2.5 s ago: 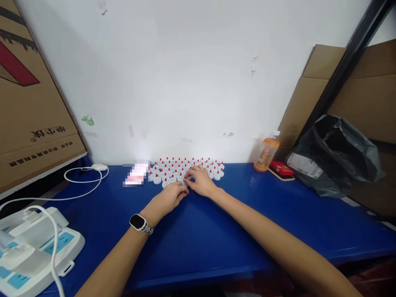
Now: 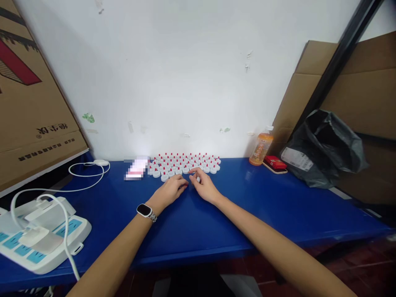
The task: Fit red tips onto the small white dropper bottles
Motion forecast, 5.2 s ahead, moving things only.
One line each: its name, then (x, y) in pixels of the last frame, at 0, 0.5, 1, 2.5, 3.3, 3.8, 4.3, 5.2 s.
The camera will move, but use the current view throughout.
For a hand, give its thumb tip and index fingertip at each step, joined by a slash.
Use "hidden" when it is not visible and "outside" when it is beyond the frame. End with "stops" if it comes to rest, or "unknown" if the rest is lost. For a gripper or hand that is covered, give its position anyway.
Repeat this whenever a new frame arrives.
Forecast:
white dropper cap: hidden hidden hidden hidden hidden hidden (197, 172) (190, 169)
small red tip: hidden (193, 179) hidden hidden (185, 187) (185, 187) (185, 187) hidden
left hand: (186, 186)/(189, 187) (188, 185)/(190, 187) (192, 180)/(193, 182) (188, 170)/(186, 179) (184, 169)/(183, 176) (184, 178)/(188, 177) (189, 190)/(184, 185) (187, 174)/(183, 176)

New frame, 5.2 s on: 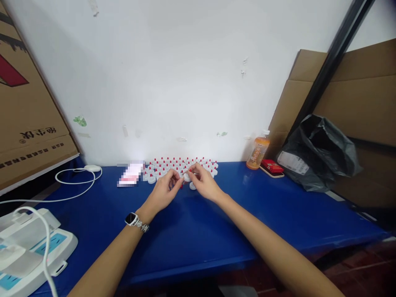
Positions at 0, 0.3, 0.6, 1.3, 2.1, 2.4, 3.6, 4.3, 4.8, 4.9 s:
white dropper cap: (187, 177) (190, 183) (187, 188) (187, 185) (193, 189) (194, 188) (188, 195) stops
left hand: (184, 182)/(180, 184) (186, 185)/(184, 189) (185, 186)/(187, 190) (183, 179)/(182, 189) (178, 185)/(183, 184) (179, 188)/(181, 188) (178, 187)/(181, 184) (179, 184)/(180, 185) (181, 186)/(183, 187) (181, 186)/(183, 188)
right hand: (189, 174)/(188, 175) (184, 187)/(184, 182) (184, 192)/(182, 184) (183, 191)/(185, 183) (191, 191)/(187, 189) (191, 190)/(189, 188) (190, 193)/(188, 191) stops

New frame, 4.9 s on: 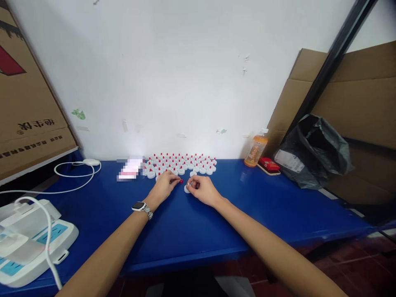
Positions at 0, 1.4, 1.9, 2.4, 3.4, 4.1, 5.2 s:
white dropper cap: hidden hidden (179, 172) (180, 178) (182, 166) (186, 176) (194, 175)
left hand: (180, 179)/(182, 182) (178, 180)/(183, 179) (173, 175)/(176, 173) (170, 173)/(174, 173) (171, 172)/(174, 171) (181, 175)/(180, 182) unknown
right hand: (188, 188)/(187, 187) (188, 182)/(188, 180) (181, 168)/(182, 168) (182, 172)/(179, 169) (183, 165)/(182, 165) (185, 179)/(181, 177) (190, 171)/(186, 172)

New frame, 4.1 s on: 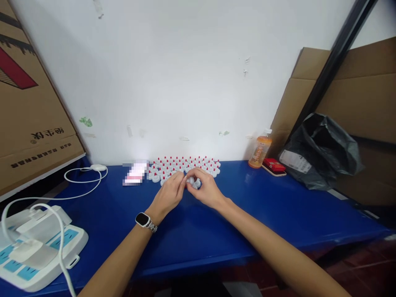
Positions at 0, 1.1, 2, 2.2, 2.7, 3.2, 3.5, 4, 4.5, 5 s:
white dropper cap: (197, 184) hidden (193, 189) (194, 189) (194, 189) (194, 189) (193, 193) (189, 193) stops
white dropper cap: (193, 189) (193, 189) (193, 189) (193, 189) (193, 189) (187, 198) (185, 195) stops
white dropper cap: hidden hidden hidden hidden hidden hidden hidden hidden (182, 173) (190, 182)
right hand: (190, 183)/(187, 180) (195, 175)/(191, 175) (190, 185)/(191, 189) (197, 177)/(197, 182) (196, 177)/(195, 182) (195, 181)/(193, 182) (195, 187)/(192, 189) (189, 176)/(188, 176) (184, 172)/(183, 171) (188, 185)/(186, 184)

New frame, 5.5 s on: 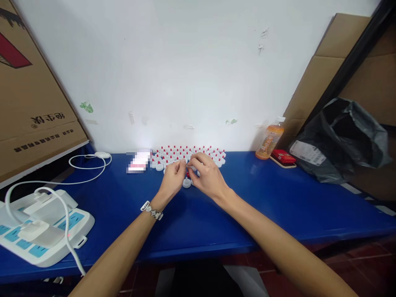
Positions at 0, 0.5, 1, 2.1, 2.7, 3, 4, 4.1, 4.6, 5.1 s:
white dropper cap: (193, 168) (192, 168) (204, 166) hidden hidden (201, 170) stops
white dropper cap: hidden hidden hidden hidden hidden (199, 160) (199, 162) (199, 160) (204, 159) (186, 166)
left hand: (187, 160)/(183, 173) (187, 160)/(184, 172) (175, 160)/(174, 167) (189, 179)/(188, 180) (184, 177)/(183, 175) (182, 173)/(181, 174) (194, 161)/(195, 164) (195, 161)/(197, 163) (193, 164)/(192, 168) (178, 160)/(179, 164)
right hand: (192, 168)/(187, 169) (191, 167)/(187, 169) (202, 167)/(200, 166) (203, 178)/(199, 177) (200, 175)/(198, 172) (198, 160)/(197, 158) (197, 163)/(193, 157) (198, 163)/(194, 155) (200, 158)/(198, 156) (189, 164)/(186, 165)

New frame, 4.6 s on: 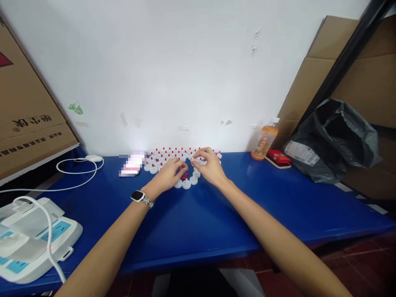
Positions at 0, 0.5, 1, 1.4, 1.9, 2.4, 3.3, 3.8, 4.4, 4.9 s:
white dropper cap: (199, 162) (180, 169) (172, 178) stops
white dropper cap: hidden hidden hidden (169, 170) (180, 160) (184, 167) (186, 165) (202, 163) (194, 164) (177, 171)
left hand: (188, 167)/(187, 171) (172, 163)/(173, 168) (168, 167)/(168, 171) (163, 163)/(164, 166) (170, 160)/(171, 162) (179, 164)/(178, 171) (179, 156)/(176, 168) (171, 153)/(169, 162) (178, 163)/(178, 167) (169, 168)/(170, 167)
right hand: (195, 161)/(193, 159) (183, 167)/(181, 168) (173, 175)/(173, 177) (169, 167)/(171, 166) (179, 156)/(177, 156) (181, 172)/(178, 162) (186, 170)/(180, 164) (202, 166)/(197, 159) (191, 162)/(191, 163) (178, 169)/(176, 170)

